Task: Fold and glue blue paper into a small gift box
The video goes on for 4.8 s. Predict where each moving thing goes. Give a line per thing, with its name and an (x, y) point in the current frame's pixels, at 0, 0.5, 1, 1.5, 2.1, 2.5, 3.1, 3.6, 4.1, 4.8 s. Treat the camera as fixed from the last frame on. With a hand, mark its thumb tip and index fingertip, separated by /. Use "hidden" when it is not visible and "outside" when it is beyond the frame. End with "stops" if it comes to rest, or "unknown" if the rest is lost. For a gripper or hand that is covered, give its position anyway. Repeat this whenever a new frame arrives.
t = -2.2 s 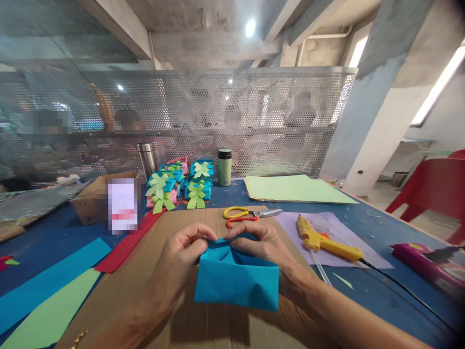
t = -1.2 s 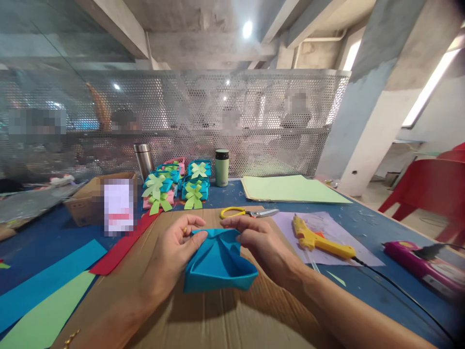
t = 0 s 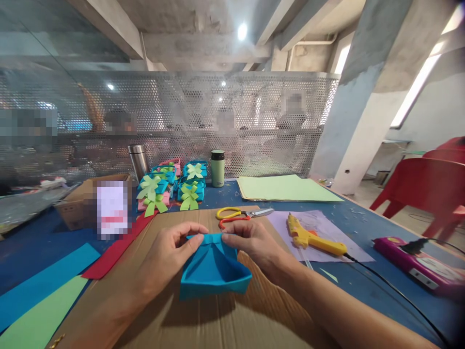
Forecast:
blue folded paper box: (215, 267) (211, 273) (212, 272) (211, 293) (212, 279) (211, 279) (218, 270) (220, 268) (217, 271) (208, 271)
left hand: (208, 236)/(209, 237) (210, 237)/(207, 250) (209, 237)/(207, 249) (214, 250)/(211, 262) (212, 244)/(207, 256) (211, 245)/(206, 257) (207, 229)/(200, 247) (208, 240)/(200, 252) (207, 238)/(206, 249) (204, 238)/(203, 250)
right hand: (219, 239)/(227, 246) (216, 244)/(219, 249) (219, 236)/(232, 249) (211, 250)/(223, 257) (212, 248)/(226, 257) (213, 248)/(232, 259) (217, 242)/(226, 255) (217, 243)/(231, 255) (216, 245)/(223, 257) (217, 239)/(237, 255)

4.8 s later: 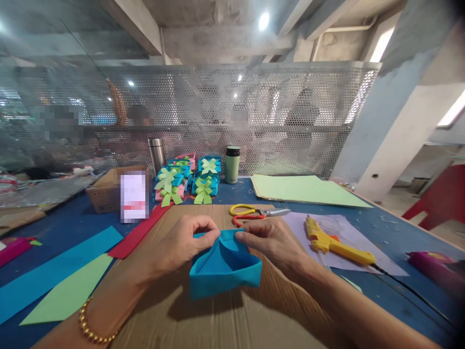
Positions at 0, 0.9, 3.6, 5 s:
blue folded paper box: (225, 265) (226, 279) (264, 284) (227, 246)
left hand: (221, 232)/(219, 243) (228, 244)/(224, 255) (244, 263)/(241, 276) (216, 220)/(217, 227)
right hand: (234, 234)/(254, 252) (228, 261)/(235, 264) (242, 233)/(249, 244) (253, 241)/(257, 265)

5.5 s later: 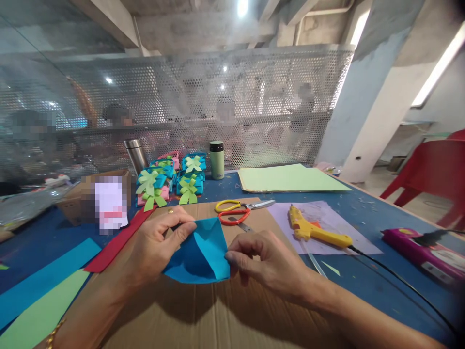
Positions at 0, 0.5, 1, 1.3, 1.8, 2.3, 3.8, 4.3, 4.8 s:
blue folded paper box: (201, 253) (201, 256) (201, 262) (203, 268) (210, 288) (218, 313) (233, 271) (231, 273) (232, 275)
left hand: (194, 223)/(196, 232) (190, 226)/(194, 231) (196, 231)/(199, 239) (198, 233)/(202, 245) (211, 246)/(209, 263) (221, 262)/(215, 277) (201, 267)/(201, 277) (197, 267)/(192, 277) (193, 277)/(181, 283)
right hand: (226, 256)/(236, 274) (235, 261)/(234, 273) (240, 269)/(242, 279) (237, 267)/(248, 276) (232, 276)/(247, 284) (219, 267)/(225, 271) (239, 238)/(248, 248) (237, 240)/(245, 251) (233, 242)/(240, 252)

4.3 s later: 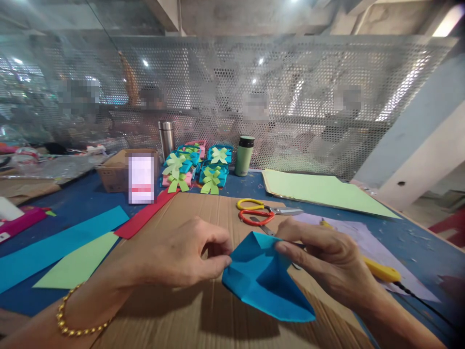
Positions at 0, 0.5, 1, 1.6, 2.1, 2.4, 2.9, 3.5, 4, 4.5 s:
blue folded paper box: (264, 278) (265, 281) (262, 292) (264, 292) (262, 289) (264, 292) (258, 299) (256, 317) (251, 315) (250, 312)
left hand: (225, 262)/(220, 270) (220, 270)/(210, 273) (219, 280)/(207, 283) (218, 286)/(208, 288) (212, 271)/(213, 277) (219, 273)/(208, 278) (235, 270)/(219, 276) (255, 304)/(257, 248) (241, 281)/(229, 287) (247, 278)/(229, 284)
right hand: (275, 246)/(281, 259) (269, 246)/(273, 258) (268, 254)/(271, 266) (269, 255)/(272, 264) (273, 254)/(278, 265) (269, 255)/(271, 265) (259, 256)/(264, 268) (249, 269)/(255, 281) (248, 273)/(254, 286) (250, 269)/(254, 286)

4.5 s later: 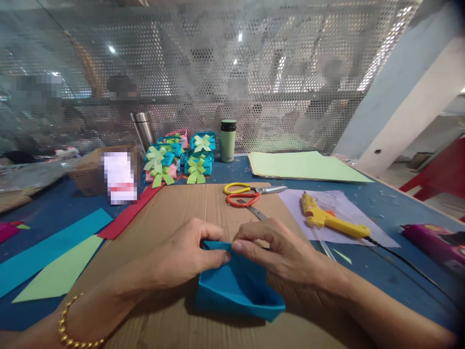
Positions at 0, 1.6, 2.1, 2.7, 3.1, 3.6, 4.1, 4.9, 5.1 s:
blue folded paper box: (235, 284) (215, 223) (216, 224) (216, 224) (215, 233) (217, 234) (226, 218) stops
right hand: (233, 246)/(240, 261) (242, 235)/(248, 232) (243, 242)/(241, 226) (244, 237)/(243, 229) (242, 236)/(248, 225) (237, 238)/(237, 242) (240, 220)/(244, 233) (240, 218)/(242, 234) (241, 219)/(233, 214)

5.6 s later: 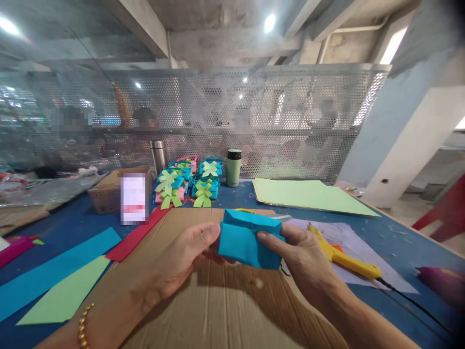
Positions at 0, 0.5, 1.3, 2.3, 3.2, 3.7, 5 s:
blue folded paper box: (250, 239) (252, 232) (245, 248) (243, 263) (243, 255) (239, 262) (239, 267)
left hand: (226, 228)/(237, 237) (229, 239)/(220, 243) (215, 243)/(221, 233) (217, 290)/(202, 295) (224, 237)/(224, 235) (235, 258)/(233, 258) (240, 251)/(241, 246)
right hand: (257, 233)/(253, 235) (262, 227)/(256, 227) (252, 239)/(249, 244) (247, 255)/(241, 254) (250, 250)/(245, 251) (244, 252)/(241, 256) (247, 255)/(244, 260)

